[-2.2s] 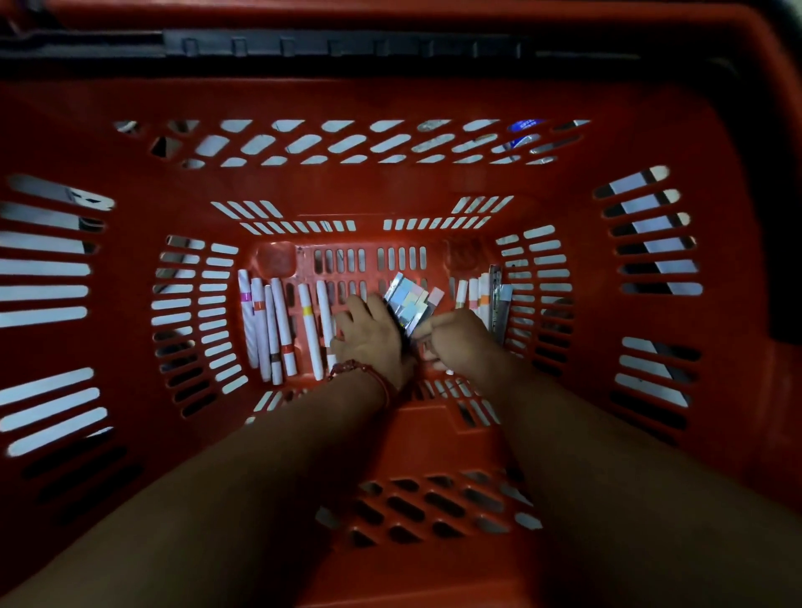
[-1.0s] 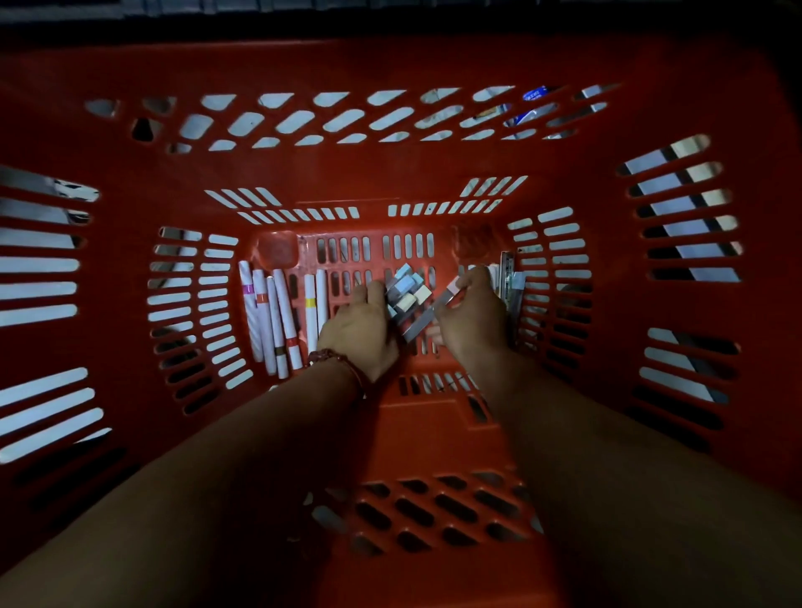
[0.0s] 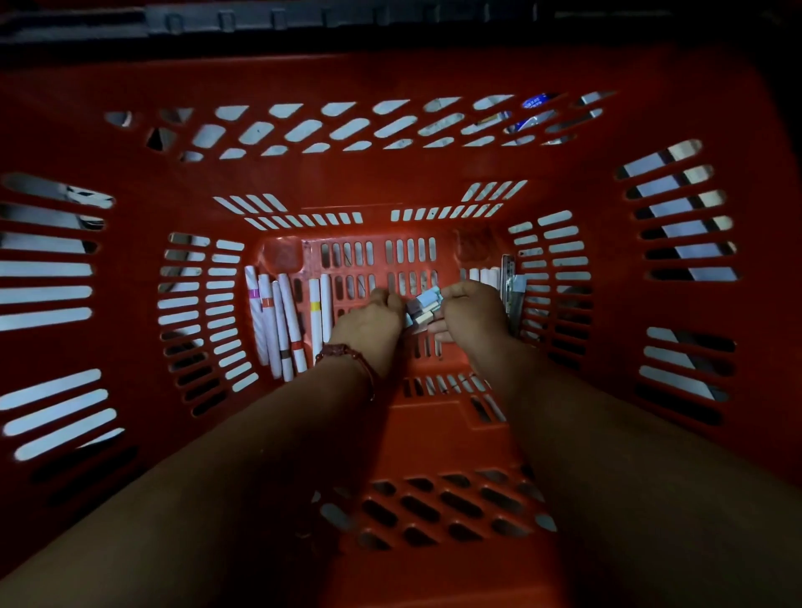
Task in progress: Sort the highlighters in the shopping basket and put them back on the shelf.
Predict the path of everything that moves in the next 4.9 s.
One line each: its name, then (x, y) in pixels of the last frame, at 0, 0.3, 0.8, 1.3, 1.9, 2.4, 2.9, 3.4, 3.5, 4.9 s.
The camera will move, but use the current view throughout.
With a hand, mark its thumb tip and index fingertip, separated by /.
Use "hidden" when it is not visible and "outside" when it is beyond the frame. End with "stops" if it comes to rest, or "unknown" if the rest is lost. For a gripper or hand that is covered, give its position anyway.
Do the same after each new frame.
bundle of pastel-capped lead cases: (420, 310) (395, 284) (418, 210) (410, 230) (395, 227) (392, 298) (405, 292) (388, 288) (386, 300) (367, 310)
bunch of white highlighters: (480, 277) (480, 277) (480, 277) (480, 277) (480, 277) (480, 277) (480, 277) (454, 331) (420, 327) (294, 298)
left hand: (399, 324)/(394, 298) (402, 308)/(384, 299) (450, 237)/(445, 227) (447, 246)/(431, 229) (420, 250)/(409, 252) (406, 321)/(400, 314) (423, 315)/(416, 305) (407, 306)/(407, 307) (414, 310)/(410, 315) (391, 311)/(391, 311)
right hand: (451, 308)/(436, 296) (447, 311)/(435, 300) (420, 235)/(383, 236) (410, 238)/(376, 241) (401, 262)/(376, 262) (465, 305)/(474, 257) (438, 295)/(458, 234) (434, 286)/(451, 280) (417, 281)/(423, 287) (467, 286)/(471, 271)

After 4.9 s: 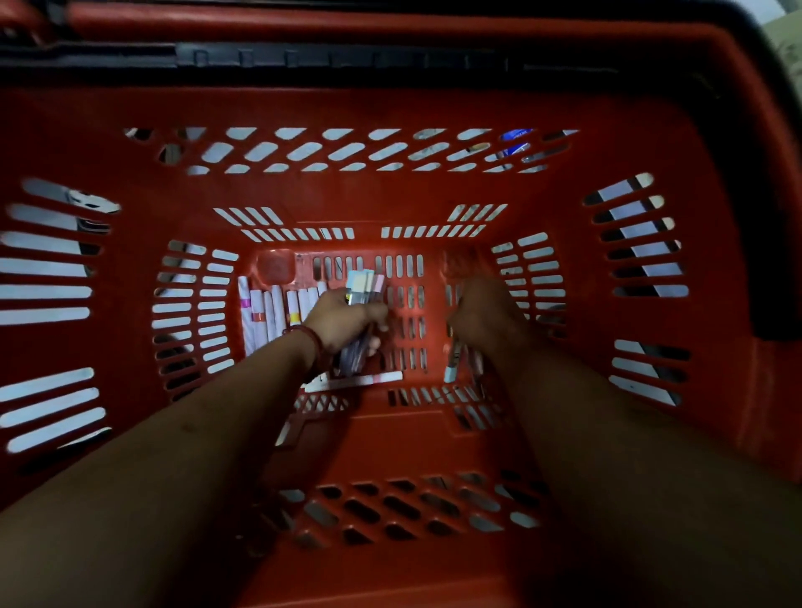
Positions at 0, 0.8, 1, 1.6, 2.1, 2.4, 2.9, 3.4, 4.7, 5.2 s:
bundle of pastel-capped lead cases: (358, 320) (348, 299) (346, 297) (358, 300) (358, 310) (358, 310) (333, 309) (286, 300) (250, 290) (256, 293)
blue-capped lead case: hidden hidden hidden (443, 330) (389, 305) (375, 312) (344, 317) (291, 311) hidden hidden
teal-capped lead case: (455, 351) (385, 291) (366, 296) (375, 293) hidden hidden hidden hidden hidden hidden
white highlighter with yellow band: hidden (465, 308) (465, 308) (465, 308) (465, 308) (471, 326) (442, 316) (312, 386) (339, 356) (345, 355)
white highlighter with pink band: (355, 381) (355, 381) (355, 381) (355, 381) (355, 381) (355, 381) (355, 381) (355, 381) (307, 360) (301, 386)
left hand: (382, 322)/(382, 321) (387, 262)/(378, 280) (389, 277)/(381, 282) (398, 297)/(390, 294) (401, 299)/(371, 298) (397, 311)/(377, 298) (365, 314)/(357, 301) (319, 300)/(318, 289) (288, 288)/(287, 283) (291, 298)/(290, 288)
right hand: (455, 300)/(459, 286) (396, 308)/(394, 302) (379, 317)/(376, 308) (439, 322)/(445, 327) (398, 292)/(395, 292) (466, 298)/(480, 297) (453, 319)/(459, 306) (348, 384)/(343, 379) (361, 312)/(367, 325) (358, 340)/(362, 335)

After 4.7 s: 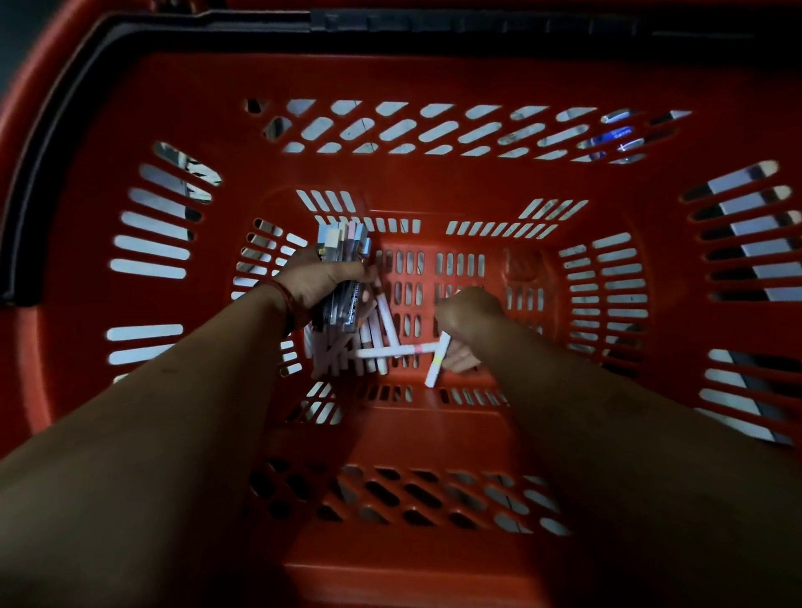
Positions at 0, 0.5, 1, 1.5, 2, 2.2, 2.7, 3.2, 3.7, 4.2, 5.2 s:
bundle of pastel-capped lead cases: (340, 276) (343, 280) (345, 282) (337, 278) (336, 275) (336, 275) (338, 276) (338, 282) (339, 280) (367, 257) hidden
white highlighter with yellow band: (442, 350) (440, 350) (464, 333) (412, 374) (420, 360) (415, 346) (400, 312) (400, 312) (400, 312) (400, 312) hidden
white highlighter with pink band: (399, 350) (401, 376) (401, 376) (401, 376) (401, 376) (401, 365) (413, 356) (418, 346) (398, 321) (397, 335) hidden
left hand: (376, 278)/(373, 272) (376, 287)/(373, 277) (379, 287)/(378, 277) (373, 280)/(363, 273) (369, 274)/(363, 266) (372, 277)/(365, 269) (372, 279)/(368, 271) (373, 285)/(370, 279) (375, 282)/(365, 273) (397, 286)/(385, 269) unknown
right hand: (438, 307)/(443, 321) (432, 336)/(434, 330) (458, 305)/(469, 318) (419, 374)/(411, 359) (438, 356)/(435, 360) (435, 335)/(425, 340) (440, 305)/(422, 297) (424, 329)/(442, 333) (414, 316)/(408, 276) (420, 292)/(409, 270) unknown

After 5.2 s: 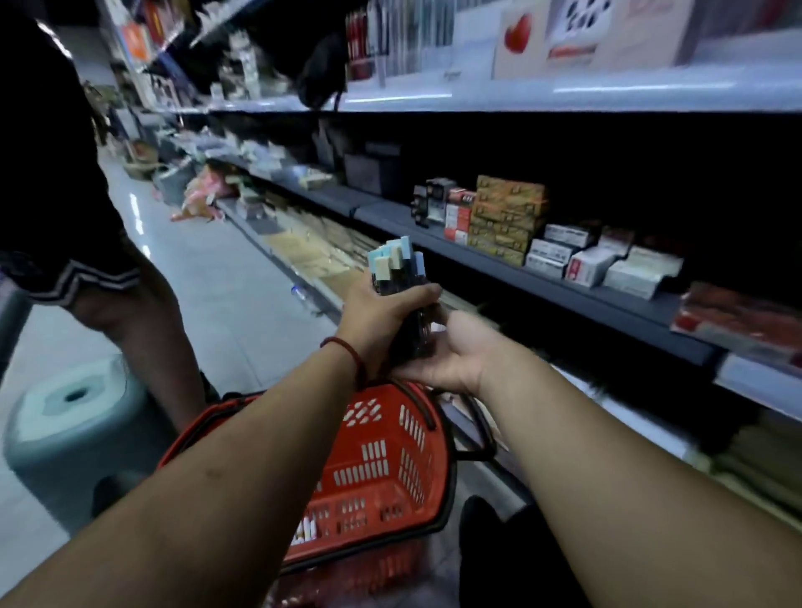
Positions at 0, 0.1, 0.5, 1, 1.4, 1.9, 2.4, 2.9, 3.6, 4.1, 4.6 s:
bundle of pastel-capped lead cases: (401, 295) (426, 285) (508, 252) (681, 248) outside outside outside outside outside outside outside
left hand: (438, 297)/(419, 287) (463, 285)/(442, 270) (554, 256)/(524, 235) (727, 251)/(721, 251) outside outside outside outside outside outside outside
right hand: (413, 306)/(384, 325) (437, 290)/(401, 308) (518, 255)/(481, 264) (710, 270)/(679, 266) outside outside outside outside outside outside outside

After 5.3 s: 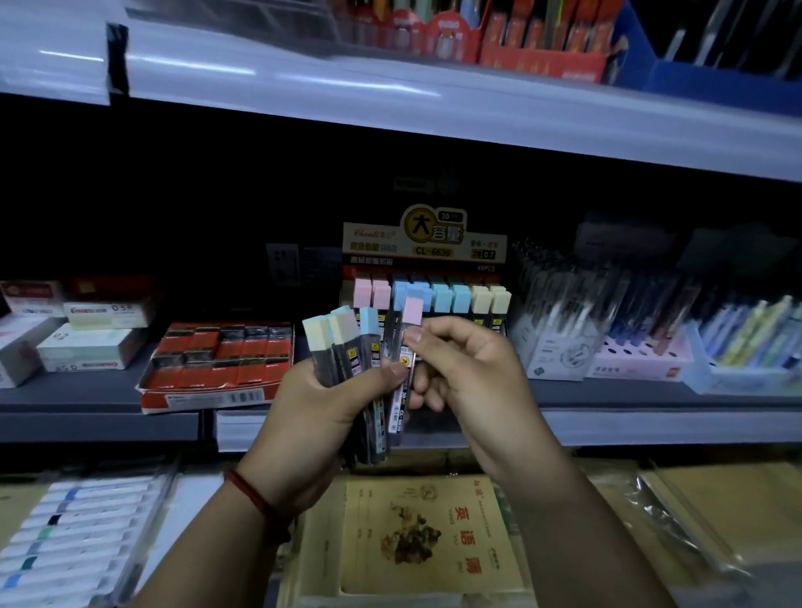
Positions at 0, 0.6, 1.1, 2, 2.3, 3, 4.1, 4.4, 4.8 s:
bundle of pastel-capped lead cases: (351, 382) (303, 381) (294, 383) (317, 387) (330, 386) (387, 389) (391, 397) (411, 397) (438, 406)
teal-capped lead case: (373, 364) (313, 365) (299, 365) (333, 383) (378, 359) (468, 314) (458, 314) stops
pink-capped lead case: (405, 366) (418, 303) (376, 323) stops
cream-capped lead case: hidden hidden hidden hidden hidden hidden (406, 356) (436, 355) (485, 332)
cream-capped lead case: hidden hidden hidden hidden hidden hidden (375, 372) (399, 371) (423, 378)
left hand: (397, 368)/(405, 372) (351, 363)/(347, 369) (343, 358)/(338, 362) (369, 376)/(375, 363) (377, 370)/(386, 379) (436, 373)/(418, 390) (438, 386)/(440, 399) (467, 377)/(472, 403) (486, 376)/(479, 409)
right hand: (410, 331)/(404, 336) (436, 286)/(449, 243) (390, 322)/(383, 272) (337, 344)/(339, 353) (396, 312)/(391, 323) (489, 301)/(478, 290) (396, 357)/(414, 354) (440, 325)/(437, 333) (497, 301)/(484, 305)

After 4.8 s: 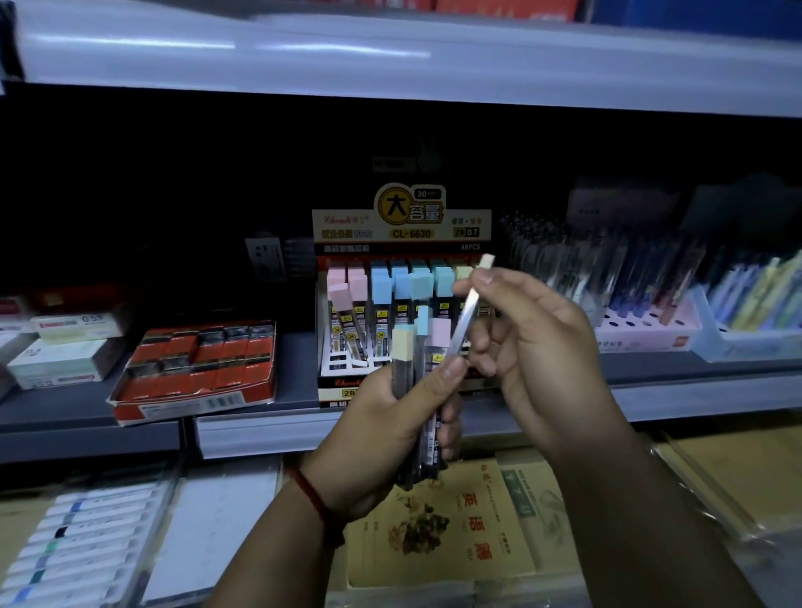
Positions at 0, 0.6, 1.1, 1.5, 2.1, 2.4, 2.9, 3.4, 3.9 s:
cream-capped lead case: (465, 316) (503, 304) (469, 308) stops
cream-capped lead case: (402, 370) (397, 370) (396, 371) (414, 370) (451, 340) (501, 306) (538, 312) (528, 303) (497, 322)
left hand: (467, 363)/(463, 399) (461, 370)/(443, 412) (465, 366)/(439, 410) (451, 373)/(456, 415) (479, 392)/(452, 395) (467, 397)/(439, 408) stops
right hand: (477, 280)/(465, 286) (513, 277)/(509, 263) (474, 290)/(501, 231) (400, 352)/(419, 336) (456, 292)/(458, 291) (549, 265)/(541, 266) (545, 290)/(555, 275) (550, 289)/(546, 257) (510, 293)/(508, 246)

